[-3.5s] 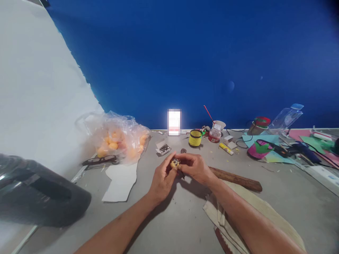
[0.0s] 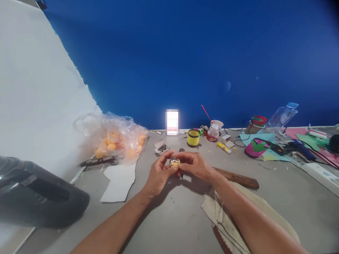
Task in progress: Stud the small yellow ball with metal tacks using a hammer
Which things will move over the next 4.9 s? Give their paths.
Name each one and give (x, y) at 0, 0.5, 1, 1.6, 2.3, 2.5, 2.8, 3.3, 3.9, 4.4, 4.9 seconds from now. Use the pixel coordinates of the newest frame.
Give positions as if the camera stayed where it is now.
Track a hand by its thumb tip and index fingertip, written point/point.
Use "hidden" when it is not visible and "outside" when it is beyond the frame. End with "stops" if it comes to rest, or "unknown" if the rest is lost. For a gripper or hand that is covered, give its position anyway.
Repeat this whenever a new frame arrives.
small yellow ball studded with tacks: (175, 163) (175, 163) (175, 165) (171, 162) (159, 159) (161, 162) (160, 162) (162, 162) (168, 167) (167, 167) (164, 166)
claw hammer with wooden handle: (219, 173) (219, 173) (219, 173) (215, 172) (204, 158) (199, 163) (199, 162) (197, 156) (202, 159) stops
left hand: (179, 166)/(174, 151) (180, 166)/(177, 154) (182, 171)/(175, 156) (176, 163)/(175, 155) (166, 163)/(165, 156) (171, 164)/(167, 158) (174, 164)/(168, 159) (173, 164)/(169, 159) (171, 170)/(171, 164) (173, 170)/(172, 157) (178, 167)/(171, 156)
right hand: (177, 167)/(171, 158) (179, 168)/(171, 158) (182, 171)/(170, 160) (188, 158)/(185, 159) (189, 156)/(194, 157) (183, 162)/(188, 164) (183, 162)/(188, 163) (185, 160)/(187, 161) (186, 162)/(191, 165) stops

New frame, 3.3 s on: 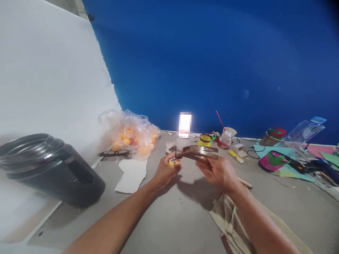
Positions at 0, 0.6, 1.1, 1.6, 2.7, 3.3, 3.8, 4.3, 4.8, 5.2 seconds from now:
small yellow ball studded with tacks: (173, 162) (179, 168) (177, 167) (176, 166) (173, 162) (173, 159) (174, 162) (161, 155) stops
claw hammer with wooden handle: (209, 160) (214, 164) (215, 163) (214, 162) (212, 162) (227, 168) (221, 171) stops
left hand: (184, 165)/(180, 160) (182, 170)/(182, 165) (183, 171)/(183, 158) (190, 169)/(183, 157) (184, 165)/(177, 161) (181, 163)/(177, 159) (183, 164)/(178, 165) (159, 144)/(164, 151) stops
right hand: (197, 162)/(198, 164) (198, 164)/(202, 168) (199, 163)/(204, 168) (199, 163)/(205, 169) (197, 163)/(202, 168) (202, 169)/(205, 167) (201, 162)/(202, 165) (181, 151)/(182, 151) (173, 150)/(171, 148) (174, 147)/(173, 150)

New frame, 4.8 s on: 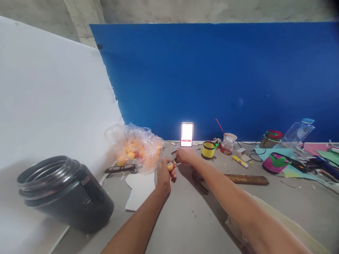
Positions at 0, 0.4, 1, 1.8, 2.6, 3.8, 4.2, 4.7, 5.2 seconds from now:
small yellow ball studded with tacks: (170, 166) (170, 166) (183, 166) (184, 167) (185, 168) stops
small metal tack: hidden (176, 158) (189, 168) (187, 169) (187, 169) hidden hidden hidden hidden
left hand: (165, 155)/(171, 162) (166, 155)/(172, 161) (182, 161)/(184, 161) (185, 162)/(185, 162) (186, 163)/(188, 164) (191, 166)/(189, 160) (189, 165)/(188, 161) stops
right hand: (179, 160)/(176, 157) (180, 157)/(179, 159) (189, 168)/(190, 170) (187, 169)/(188, 171) (186, 168)/(191, 172) (189, 172)/(184, 162) (187, 171)/(182, 161) (189, 166)/(182, 161) (188, 166)/(182, 163)

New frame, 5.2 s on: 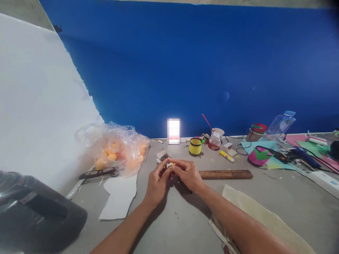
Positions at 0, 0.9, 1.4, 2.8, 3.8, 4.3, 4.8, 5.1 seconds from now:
left hand: (171, 166)/(170, 159) (173, 167)/(171, 158) (175, 170)/(174, 159) (172, 171)/(172, 161) (174, 168)/(173, 160) (174, 169)/(176, 160) (175, 169)/(172, 159) (177, 171)/(173, 164)
right hand: (171, 167)/(165, 163) (171, 167)/(168, 161) (172, 165)/(171, 162) (171, 168)/(169, 165) (171, 167)/(168, 164) (173, 168)/(168, 163) (173, 167)/(170, 161) (174, 167)/(171, 166)

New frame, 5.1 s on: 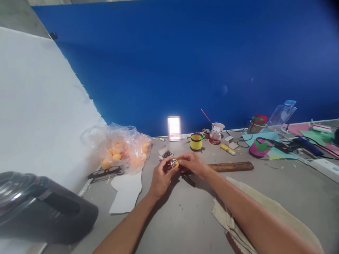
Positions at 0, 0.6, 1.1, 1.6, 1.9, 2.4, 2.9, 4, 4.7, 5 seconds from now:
small yellow ball studded with tacks: (174, 164) (175, 166) (174, 165) (173, 162) (166, 160) (166, 159) (160, 159) (160, 160) (169, 165) (172, 170)
left hand: (178, 166)/(175, 159) (178, 170)/(175, 160) (179, 169)/(175, 159) (175, 163)/(173, 156) (167, 158)/(167, 154) (165, 157)/(166, 153) (157, 156)/(160, 153) (157, 156)/(159, 152) (174, 170)/(172, 160) (178, 175)/(178, 164)
right hand: (176, 162)/(173, 162) (175, 162)/(174, 163) (174, 161)/(175, 162) (179, 156)/(182, 159) (183, 158)/(184, 162) (184, 158)/(183, 163) (185, 151)/(183, 157) (189, 163)/(186, 164) (192, 161)/(197, 160) (188, 164)/(189, 159)

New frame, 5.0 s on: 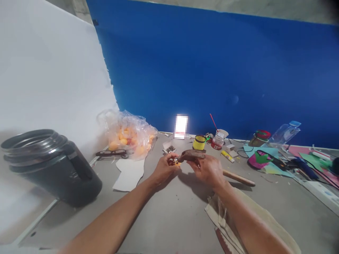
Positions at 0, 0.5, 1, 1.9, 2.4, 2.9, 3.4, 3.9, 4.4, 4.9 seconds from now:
left hand: (180, 168)/(181, 158) (183, 168)/(183, 162) (182, 168)/(182, 160) (182, 169)/(185, 160) (183, 168)/(183, 158) (183, 169)/(184, 160) (183, 170)/(185, 161) (183, 169)/(184, 161) (183, 170)/(183, 165) (180, 169)/(180, 166)
right hand: (191, 160)/(192, 156) (191, 160)/(193, 158) (193, 160)/(197, 159) (192, 160)/(194, 158) (193, 158)/(196, 157) (194, 157)/(198, 159) (192, 160)/(195, 159) (194, 157)/(198, 158) (190, 162)/(193, 160) (190, 161)/(193, 160)

